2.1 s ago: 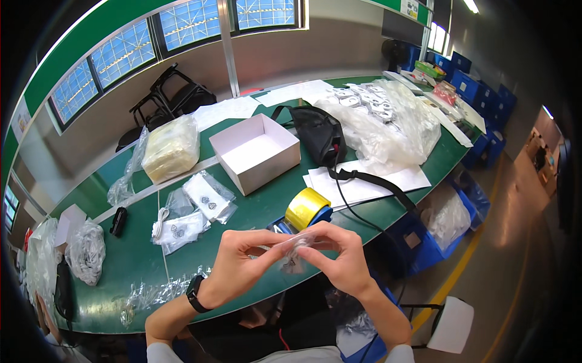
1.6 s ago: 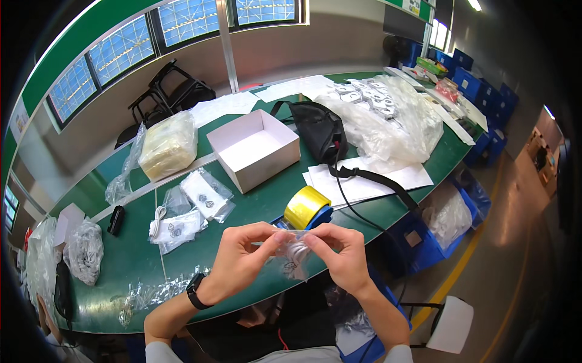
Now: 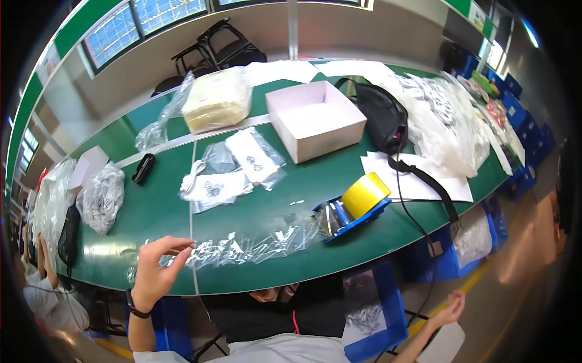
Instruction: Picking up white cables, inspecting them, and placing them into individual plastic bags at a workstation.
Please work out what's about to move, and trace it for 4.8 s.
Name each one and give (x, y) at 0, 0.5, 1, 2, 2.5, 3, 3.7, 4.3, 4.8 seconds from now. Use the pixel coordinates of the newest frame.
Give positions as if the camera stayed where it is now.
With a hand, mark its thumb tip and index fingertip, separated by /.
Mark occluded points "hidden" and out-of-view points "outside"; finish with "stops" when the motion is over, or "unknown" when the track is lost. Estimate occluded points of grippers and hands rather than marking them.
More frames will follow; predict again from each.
coiled white cable: (192, 178) (192, 178) (192, 178) (192, 178) (192, 178) (192, 178) (198, 172) (216, 156) (245, 144)
left hand: (191, 253)/(194, 244) (283, 264)/(279, 226) (291, 275)/(270, 226) (176, 284)/(168, 246) (156, 267)/(140, 246) (134, 268)/(120, 252) (199, 184)/(186, 177) (218, 170)/(216, 165) (220, 168)/(209, 172)
right hand: (458, 299)/(458, 293) (405, 221)/(406, 199) (368, 190)/(373, 170) (370, 196)/(370, 171) (363, 196)/(365, 173) (361, 195)/(364, 171) (230, 184)/(225, 174) (214, 157)/(219, 162) (239, 131)/(236, 139)

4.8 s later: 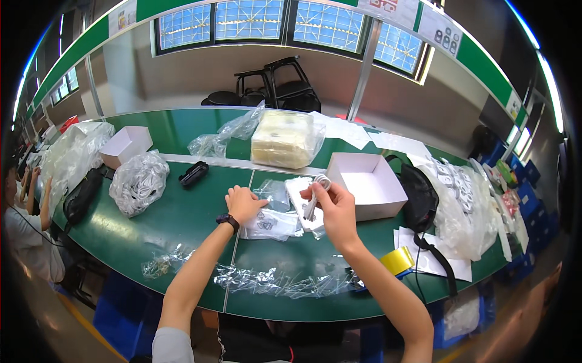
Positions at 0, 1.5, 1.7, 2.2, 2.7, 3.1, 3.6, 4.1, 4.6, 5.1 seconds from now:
coiled white cable: (315, 196) (356, 209) (360, 215) (344, 233) (323, 241) (310, 237) (309, 233) (314, 241) (343, 226) (364, 214)
small clear plastic bag: (264, 221) (294, 241) (296, 244) (301, 252) (300, 256) (305, 244) (309, 237) (314, 241) (343, 226) (365, 214)
left hand: (265, 202)/(253, 202) (303, 226)/(303, 228) (302, 230)/(301, 233) (303, 242)/(306, 242) (303, 252)/(311, 243) (307, 244)/(312, 228) (312, 243)/(314, 215) (304, 230)/(309, 228) (338, 204)/(334, 206) (340, 176)/(328, 180)
right hand: (316, 185)/(309, 189) (339, 204)/(336, 209) (354, 204)/(351, 209) (341, 234)/(340, 227) (328, 242)/(330, 231) (316, 236)/(322, 218) (327, 232)/(327, 230) (323, 236)/(326, 228) (325, 239)/(327, 211) (358, 222)/(358, 215)

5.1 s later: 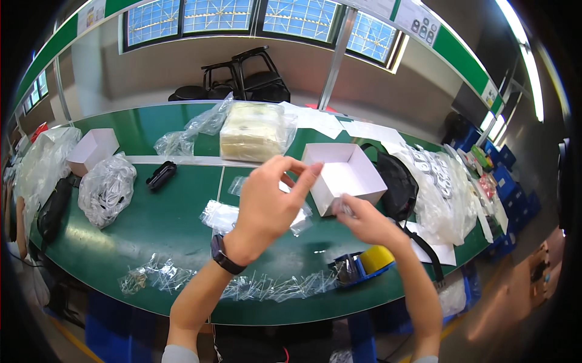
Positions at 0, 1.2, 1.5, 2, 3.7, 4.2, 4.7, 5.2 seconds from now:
coiled white cable: (344, 208) (352, 227) stops
small clear plastic bag: (344, 208) (353, 228) stops
small clear plastic bag: (237, 186) (236, 178) (230, 178) (233, 176) (192, 154) (220, 151) (249, 155) (248, 198)
left hand: (318, 171)/(304, 175) (217, 172)/(204, 166) (242, 165)/(241, 176) (232, 154)/(237, 157) (232, 140)/(236, 141) (251, 147)/(257, 149) (262, 158)/(263, 153) (241, 176)/(247, 188)
right hand: (337, 217)/(337, 209) (251, 181)/(253, 179) (253, 172)/(249, 173) (409, 318)/(408, 325) outside outside (292, 169)/(292, 165) (254, 181)/(253, 186)

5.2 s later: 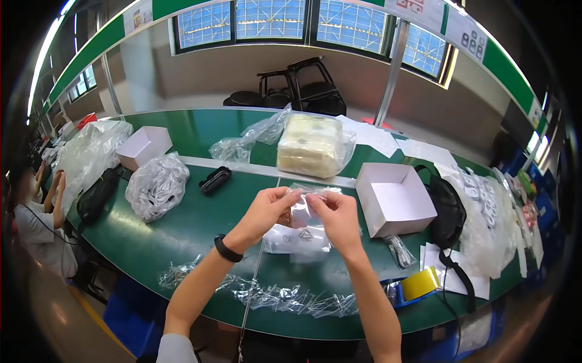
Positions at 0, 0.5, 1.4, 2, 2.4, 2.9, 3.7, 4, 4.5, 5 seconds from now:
small clear plastic bag: (306, 221) (303, 227) (291, 224) (304, 201) (299, 201) (292, 199) (262, 214) (260, 219) stops
coiled white cable: hidden hidden hidden hidden hidden (133, 195) (231, 172) (230, 174) stops
left hand: (297, 192)/(302, 204) (291, 208)/(293, 218) (276, 206)/(278, 215) (171, 200)/(169, 202) (175, 198)/(169, 188) (146, 194)/(142, 191) (243, 176)/(242, 161) (248, 180)/(240, 165) (245, 179)/(236, 169) (241, 176)/(235, 170)
right hand: (310, 197)/(308, 202) (309, 212)/(314, 222) (307, 214)/(312, 218) (311, 196)/(312, 199) (306, 195)/(309, 199) (303, 190)/(303, 194) (274, 205)/(275, 210) (267, 211)/(268, 216) (260, 210)/(261, 208) (257, 205)/(256, 199)

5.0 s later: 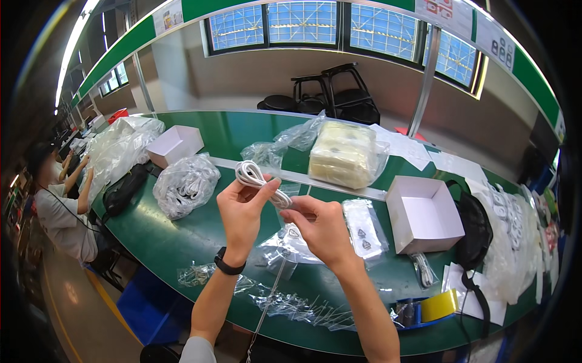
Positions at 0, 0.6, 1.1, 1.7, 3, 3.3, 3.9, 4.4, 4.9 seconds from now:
small clear plastic bag: (288, 227) (288, 231) (292, 229) (298, 219) (298, 216) (303, 214) (306, 214) (311, 217) (312, 212)
coiled white cable: (262, 183) (272, 186) (281, 188) (303, 171) (328, 188) (328, 191) (328, 201) (332, 197) (334, 193)
left hand: (274, 184)/(268, 177) (283, 187)/(280, 183) (291, 194)/(283, 188) (300, 207)/(306, 202) (292, 202)/(309, 197) (297, 206)/(304, 200) (303, 220)/(311, 216) (300, 213)/(311, 208) (298, 209)/(308, 201)
right hand: (287, 214)/(287, 207) (283, 217)/(285, 201) (288, 209)/(289, 201) (303, 193)/(299, 191) (324, 198)/(339, 181) (329, 188)/(338, 183) (340, 187)/(335, 191) (334, 190)/(337, 187) (339, 183)/(344, 178)

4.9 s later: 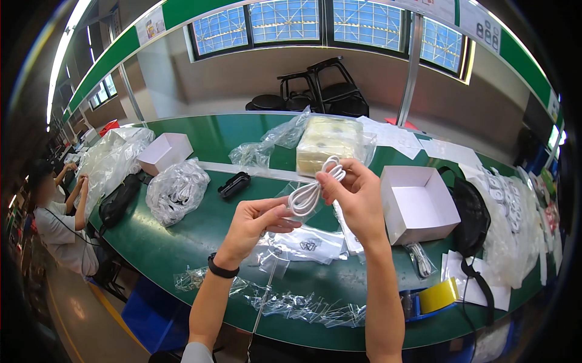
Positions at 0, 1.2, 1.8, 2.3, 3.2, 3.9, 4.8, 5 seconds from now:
small clear plastic bag: (296, 209) (291, 215) (287, 216) (295, 222) (280, 224) (274, 221) (373, 254) (378, 266)
coiled white cable: (316, 188) (313, 187) (310, 195) (305, 205) (288, 211) (274, 223) (374, 255) (378, 266)
left hand: (282, 207)/(293, 198) (286, 211)/(288, 218) (283, 213)/(289, 200) (292, 226)/(300, 203) (276, 205)/(295, 212) (264, 188)/(290, 199) (229, 194)/(233, 197) (218, 202)/(214, 200)
right hand: (320, 178)/(325, 172) (318, 174)/(321, 177) (314, 191)/(318, 188) (301, 208)/(307, 196) (290, 218)/(292, 200) (286, 236)/(296, 192) (375, 258)/(382, 247) (314, 262)/(321, 247)

